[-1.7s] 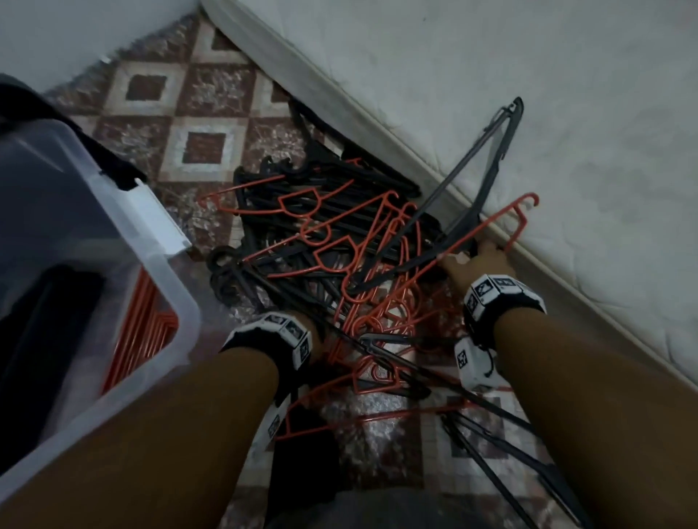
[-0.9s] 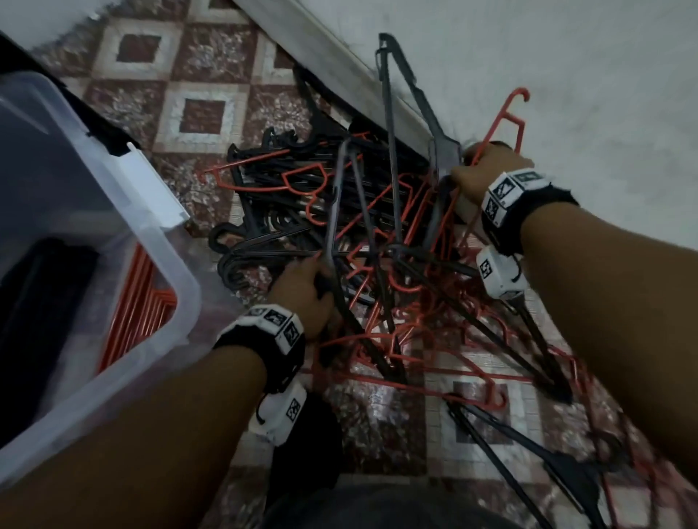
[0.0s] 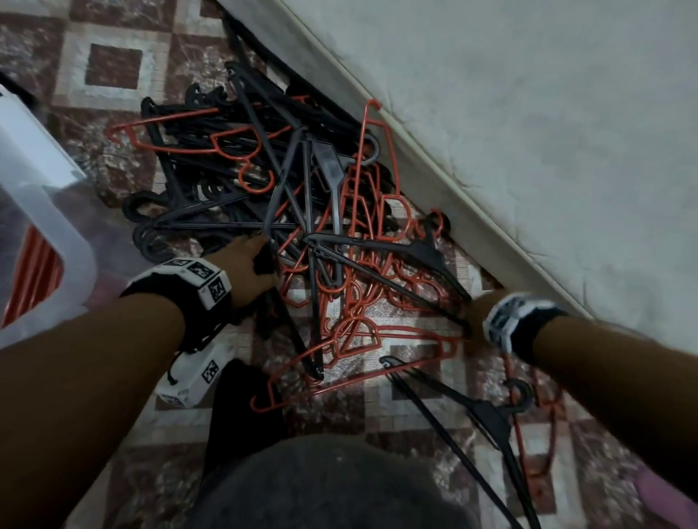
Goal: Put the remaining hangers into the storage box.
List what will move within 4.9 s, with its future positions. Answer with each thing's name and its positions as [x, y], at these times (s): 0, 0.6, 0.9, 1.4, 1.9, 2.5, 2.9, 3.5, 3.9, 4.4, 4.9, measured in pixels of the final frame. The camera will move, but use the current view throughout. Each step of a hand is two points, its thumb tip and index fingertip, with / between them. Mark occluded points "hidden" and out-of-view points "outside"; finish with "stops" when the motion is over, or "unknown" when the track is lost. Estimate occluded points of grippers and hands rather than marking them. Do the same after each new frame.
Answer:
bunch of black and red hangers: [338, 245] [335, 250] [338, 244] [320, 242] [309, 244] [308, 245] [316, 253] [353, 146] hidden hidden hidden
black plastic hanger: [480, 431] [487, 401] [475, 339] hidden hidden hidden hidden hidden hidden hidden hidden
left hand: [279, 275]/[266, 229] [284, 283]/[270, 236] [282, 281]/[269, 236] [283, 263]/[280, 240] [282, 299]/[224, 254] [289, 274]/[284, 266] [300, 229]/[298, 240] [353, 193]/[347, 126] unknown
right hand: [461, 339]/[476, 319] [473, 367]/[496, 337] [472, 310]/[474, 294] [325, 179]/[330, 124] [313, 251]/[359, 210] [308, 237]/[342, 211] [315, 235]/[348, 220] [366, 165]/[395, 135] unknown

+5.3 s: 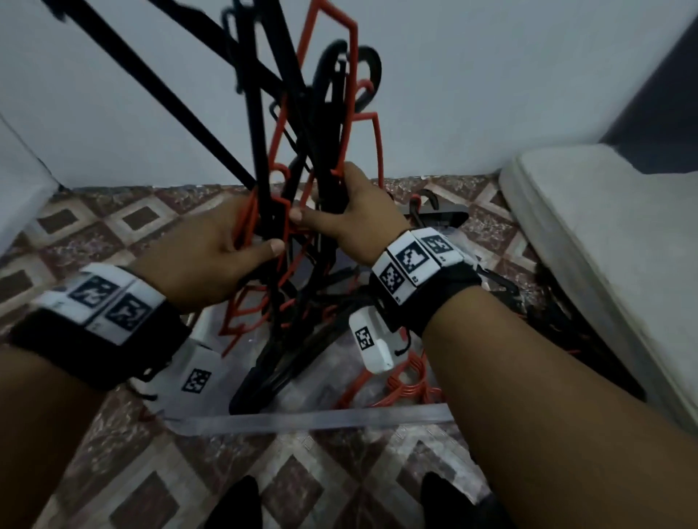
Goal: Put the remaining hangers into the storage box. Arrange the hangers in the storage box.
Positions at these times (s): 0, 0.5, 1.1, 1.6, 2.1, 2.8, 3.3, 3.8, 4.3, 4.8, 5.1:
bunch of black and red hangers: [300, 191] [239, 165] [362, 245] [349, 328] hidden hidden hidden hidden hidden hidden hidden
red plastic hanger: hidden hidden hidden hidden [380, 289] [410, 269] [383, 252] [364, 274] [380, 309] [409, 285] [410, 310]
bunch of black hangers: hidden hidden hidden hidden [296, 362] [293, 412] [344, 401] stops
left hand: [280, 239]/[280, 203] [216, 199]/[214, 151] [339, 281]/[334, 256] [325, 315]/[328, 305] [299, 252]/[297, 280] [296, 309]/[277, 337] [316, 264]/[320, 270] [309, 288]/[310, 290] [332, 295]/[335, 296] [270, 365]/[249, 364] [242, 403]/[236, 399]
right hand: [294, 210]/[319, 176] [232, 166]/[272, 131] [351, 263]/[355, 233] [372, 277]/[370, 269] [397, 235]/[395, 245] [459, 185]/[443, 224] [494, 177]/[474, 205] [450, 211]/[479, 193] [387, 229]/[394, 207] [404, 226]/[397, 223] [409, 231]/[400, 228]

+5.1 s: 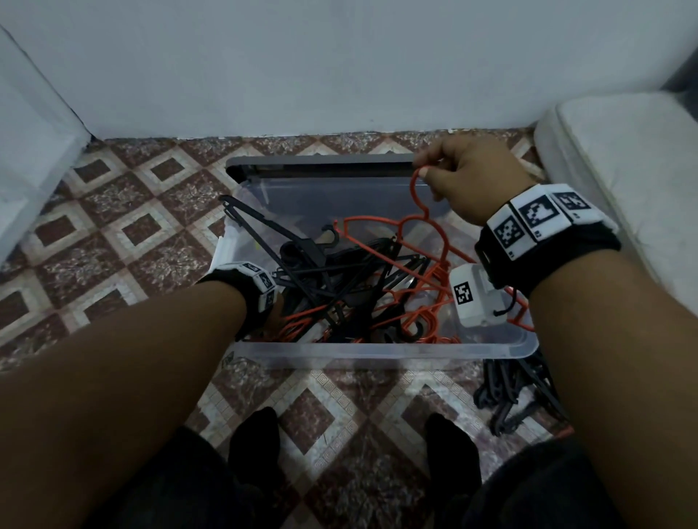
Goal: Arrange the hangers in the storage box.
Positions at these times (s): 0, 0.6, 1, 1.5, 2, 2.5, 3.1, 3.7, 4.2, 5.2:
red plastic hanger: [420, 249] [445, 228] [431, 219] [458, 215] [463, 200] [427, 225] [424, 226] [429, 228] [432, 247] [437, 251]
red plastic hanger: [305, 319] [316, 258] [327, 246] [370, 244] [374, 206] [333, 246] [354, 213] [359, 215] [401, 256] [387, 276]
left hand: [261, 334]/[256, 331] [323, 166]/[331, 169] [317, 134]/[330, 145] [323, 132]/[342, 144] [277, 103]/[301, 105] [253, 156]/[268, 161] [238, 155]/[251, 155] [245, 158]/[251, 166] [394, 195]/[389, 180] [393, 187]/[397, 183]
right hand: [423, 168]/[415, 165] [448, 149]/[438, 146] [452, 141]/[436, 145] [481, 127]/[458, 127] [501, 102]/[478, 101] [461, 146]/[435, 140] [398, 197]/[403, 195] [405, 205]/[412, 202] [401, 195]/[419, 207] [442, 175]/[427, 176]

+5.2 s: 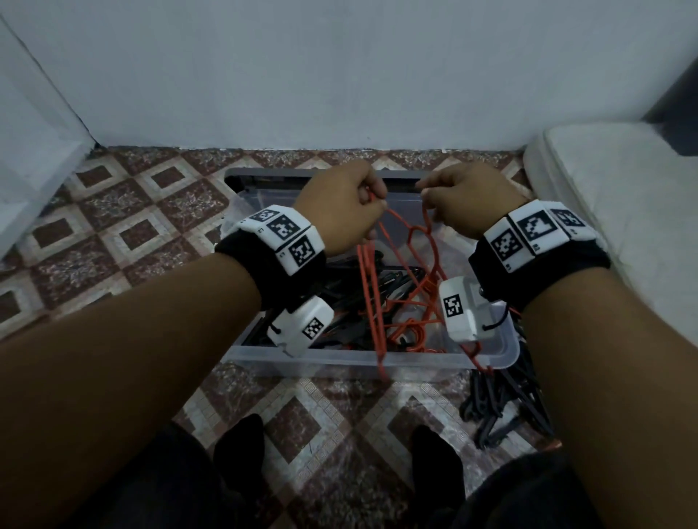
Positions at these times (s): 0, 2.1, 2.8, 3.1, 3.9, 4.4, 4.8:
red plastic hanger: [420, 262] [445, 216] [440, 203] [454, 201] [441, 212] [444, 221] [420, 240]
red plastic hanger: [371, 284] [445, 216] [435, 208] [449, 203] [437, 215] [441, 224] [418, 242]
red plastic hanger: hidden hidden [313, 258] [349, 243] [372, 201] [386, 222] [383, 250]
left hand: [379, 201]/[382, 197] [408, 321]/[410, 319] [292, 190]/[307, 199] [326, 206]/[340, 213] [271, 132]/[291, 131] [289, 149]/[271, 107] [402, 204]/[396, 199]
right hand: [425, 191]/[412, 192] [472, 162]/[453, 151] [495, 134]/[468, 122] [490, 142]/[467, 133] [447, 152]/[442, 142] [436, 163]/[432, 170] [403, 189]/[398, 194]

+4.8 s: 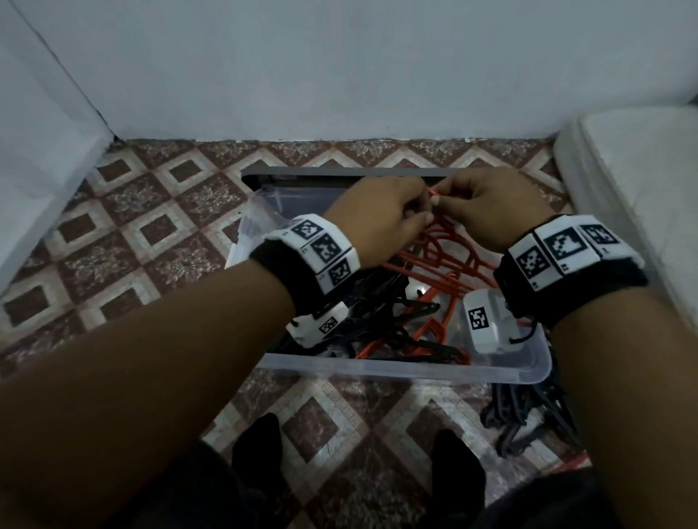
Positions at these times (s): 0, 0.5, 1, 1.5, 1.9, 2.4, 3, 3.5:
red plastic hanger: [449, 251] [452, 255] [474, 250] [457, 258] [442, 293] [426, 262] [441, 251] [415, 227]
red plastic hanger: [447, 253] [448, 258] [468, 254] [451, 262] hidden hidden hidden hidden
red plastic hanger: [409, 262] [391, 276] [367, 262] [345, 277] [423, 310] hidden hidden hidden
left hand: [431, 214]/[425, 208] [403, 202]/[402, 199] [377, 180]/[385, 181] [368, 200]/[378, 192] [423, 236]/[442, 221] [408, 259]/[400, 220] [397, 237]/[371, 240] [381, 212]/[344, 226]
right hand: [432, 196]/[427, 201] [452, 203]/[439, 190] [491, 195]/[474, 187] [471, 206]/[459, 203] [424, 226]/[417, 212] [441, 198]/[423, 188] [489, 185]/[464, 168] [433, 224]/[442, 189]

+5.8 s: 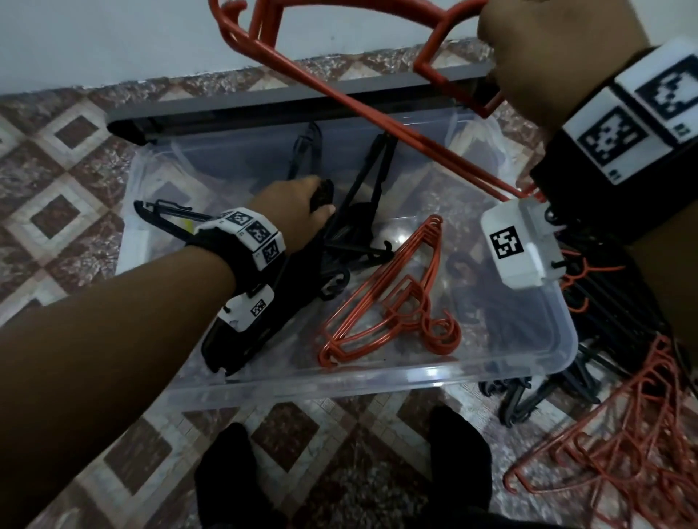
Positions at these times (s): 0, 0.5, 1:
left hand: [332, 205]/[319, 193] [335, 201]/[321, 189] [341, 216]/[318, 185]

